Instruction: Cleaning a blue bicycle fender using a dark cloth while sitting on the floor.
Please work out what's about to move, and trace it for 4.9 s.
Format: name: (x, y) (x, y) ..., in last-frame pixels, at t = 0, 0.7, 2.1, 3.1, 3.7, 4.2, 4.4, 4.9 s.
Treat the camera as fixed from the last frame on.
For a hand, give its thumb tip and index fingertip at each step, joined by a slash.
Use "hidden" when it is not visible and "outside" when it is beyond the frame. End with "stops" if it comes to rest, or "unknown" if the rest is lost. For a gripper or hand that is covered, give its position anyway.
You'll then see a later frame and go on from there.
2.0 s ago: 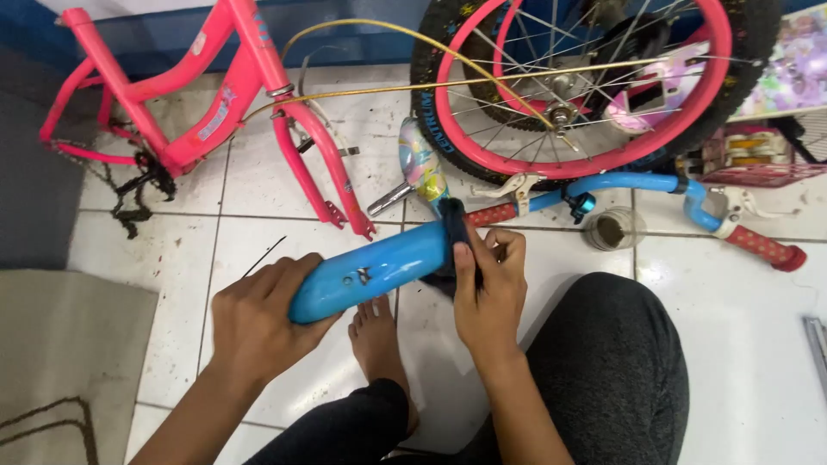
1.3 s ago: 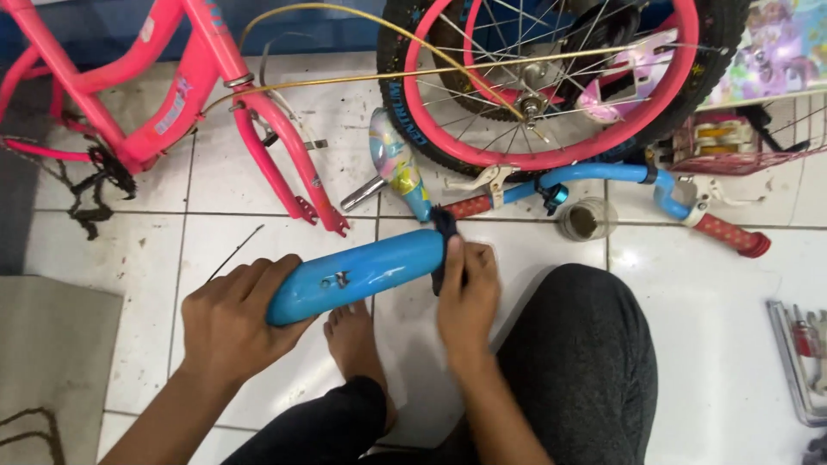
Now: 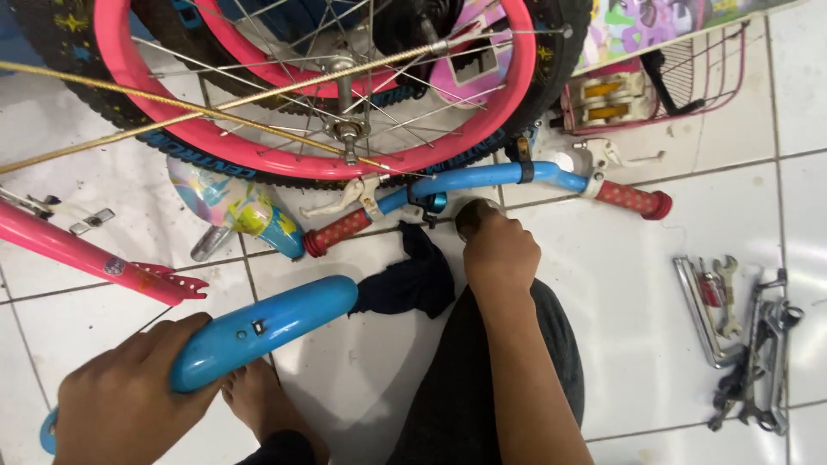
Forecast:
blue bicycle fender: (252, 333) (240, 351) (250, 357) (252, 357) (272, 351) (268, 354) (264, 353) (272, 350)
small brown sponge: (470, 221) (459, 231) (461, 231) (465, 234) (458, 227) (462, 229) (458, 233) (460, 237)
left hand: (208, 369)/(192, 323) (191, 396)/(183, 340) (200, 407)/(198, 341) (202, 405)/(201, 341) (222, 390)/(224, 334) (227, 399)/(219, 336) (217, 398)/(215, 337) (232, 385)/(215, 338)
right hand: (486, 238)/(482, 228) (464, 246)/(471, 239) (459, 255)/(465, 232) (478, 247)/(482, 225) (468, 243)/(472, 222) (460, 245)/(470, 220) (472, 240)/(471, 218) (468, 228)/(478, 218)

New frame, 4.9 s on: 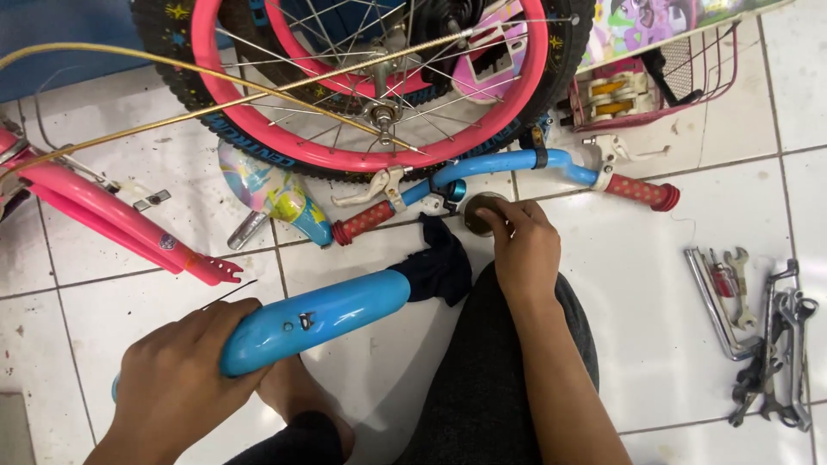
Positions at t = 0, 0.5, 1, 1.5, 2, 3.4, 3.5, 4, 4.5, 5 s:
blue bicycle fender: (300, 323) (303, 326) (297, 327) (303, 325) (302, 326) (310, 332) (311, 331) (317, 331) (322, 333) (314, 330)
left hand: (263, 355)/(248, 308) (264, 358)/(252, 308) (256, 362)/(249, 309) (259, 359)/(257, 310) (260, 358)/(254, 309) (276, 370)/(263, 312) (274, 365)/(266, 310) (279, 368)/(270, 312) (278, 364)/(275, 310) (277, 362)/(261, 314)
right hand: (486, 212)/(495, 203) (489, 212)/(496, 204) (489, 222)/(484, 207) (476, 229)/(486, 199) (491, 222)/(495, 211) (489, 220)/(490, 209) (491, 221)/(489, 208) (491, 229)/(485, 205) (481, 224)/(483, 207) (479, 219)/(486, 197)

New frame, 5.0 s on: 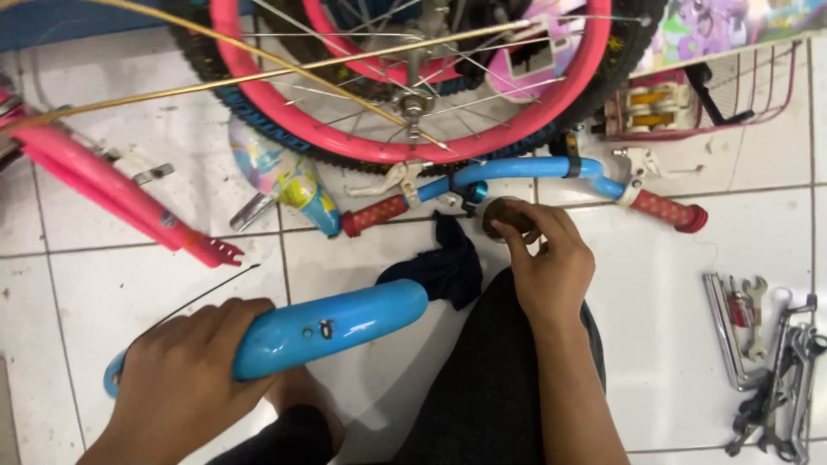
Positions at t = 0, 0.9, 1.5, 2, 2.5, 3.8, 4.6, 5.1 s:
blue bicycle fender: (317, 331) (225, 368) (206, 378) (228, 365) (223, 334) (236, 327) (230, 368) (215, 374)
small brown sponge: (503, 218) (304, 288) (269, 326) (317, 279) (315, 278) (294, 313) (298, 304) (294, 312)
left hand: (276, 362)/(262, 311) (235, 373)/(182, 339) (192, 366)/(173, 344) (202, 373)/(165, 355) (191, 377)/(151, 338) (216, 377)/(164, 338) (223, 378)/(174, 354) (201, 377)/(186, 349)
right hand: (498, 227)/(509, 205) (307, 300)/(311, 277) (269, 347)/(269, 324) (321, 290)/(320, 272) (314, 295)/(326, 270) (287, 329)/(295, 311) (296, 318)/(303, 295) (297, 313)/(299, 301)

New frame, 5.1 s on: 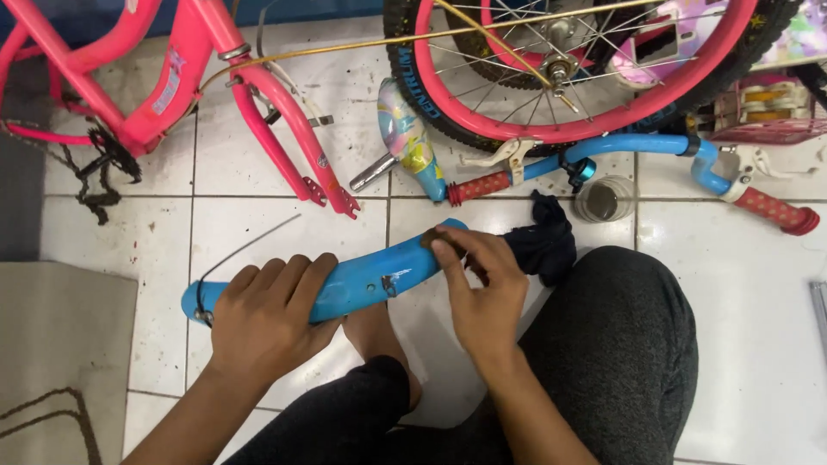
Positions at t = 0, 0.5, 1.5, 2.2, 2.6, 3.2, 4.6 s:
blue bicycle fender: (349, 287) (348, 318) (348, 309) (345, 277) (355, 264) (360, 266) (371, 294)
small brown sponge: (433, 239) (382, 282) (365, 307) (345, 294) (387, 265) (421, 251) (462, 235)
left hand: (335, 288)/(333, 259) (342, 298)/(355, 277) (345, 293)/(356, 268) (336, 282)/(331, 251) (356, 289)/(331, 241) (360, 296)/(327, 245) (372, 287)/(353, 261)
right hand: (435, 241)/(439, 230) (396, 288)/(385, 278) (371, 309)/(363, 298) (351, 307)/(346, 294) (392, 275)/(397, 274) (415, 265)/(429, 259) (464, 246)/(469, 232)

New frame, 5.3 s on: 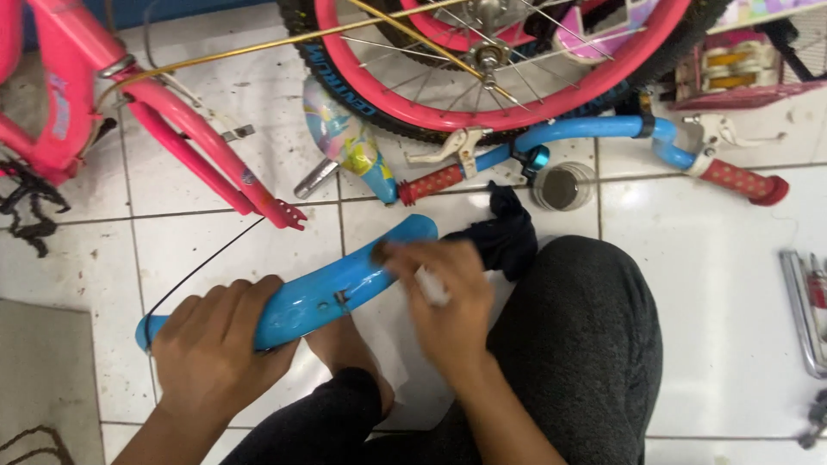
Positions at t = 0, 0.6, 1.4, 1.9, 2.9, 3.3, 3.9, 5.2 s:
blue bicycle fender: (314, 297) (317, 266) (314, 295) (315, 301) (315, 282) (307, 284) (310, 285) (303, 299)
small brown sponge: (382, 253) (392, 248) (323, 287) (325, 284) (345, 275) (386, 244) (370, 235) (348, 263)
left hand: (298, 310)/(269, 277) (283, 307)/(264, 266) (326, 322)/(310, 247) (318, 324)/(314, 259) (313, 310)/(291, 247) (307, 304)/(282, 247) (302, 317)/(283, 258) (290, 311)/(281, 273)
right hand: (387, 264)/(391, 250) (384, 267)/(394, 250) (333, 299)/(328, 292) (330, 299)/(328, 291) (347, 292)/(355, 280) (387, 246)/(403, 246) (374, 243)/(382, 229) (352, 273)/(357, 259)

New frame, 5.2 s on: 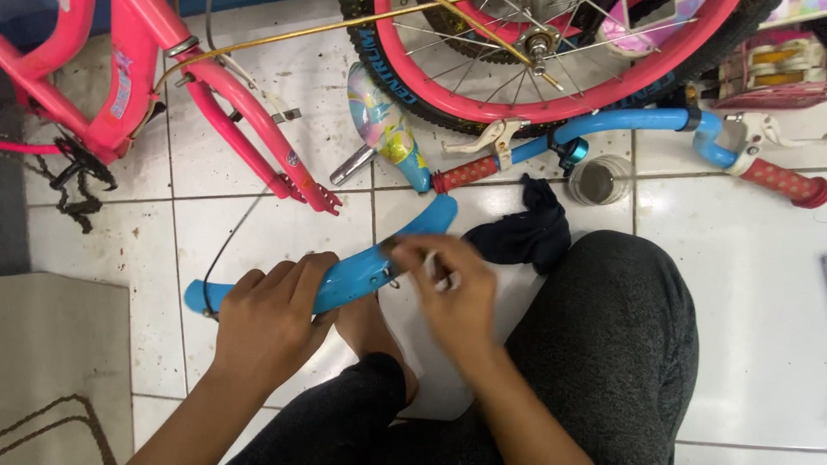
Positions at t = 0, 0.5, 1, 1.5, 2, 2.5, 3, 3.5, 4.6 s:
blue bicycle fender: (344, 282) (352, 289) (351, 272) (353, 254) (356, 278) (360, 294) (364, 264) (358, 253) (350, 257)
small brown sponge: (390, 248) (404, 242) (355, 280) (373, 282) (366, 274) (366, 265) (377, 271) (373, 284) (399, 263)
left hand: (331, 293)/(326, 255) (335, 292)/(339, 260) (356, 292)/(327, 257) (359, 281)/(318, 243) (359, 290)/(341, 256) (361, 312)/(344, 263) (353, 295)/(333, 254) (345, 291)/(317, 248) (333, 298)/(301, 253)
right hand: (394, 258)/(399, 245) (406, 251)/(410, 236) (362, 292)/(367, 282) (374, 289)/(381, 284) (371, 283)/(375, 273) (370, 267)/(374, 254) (379, 281)/(384, 274) (373, 290)/(373, 287) (403, 271)/(414, 255)

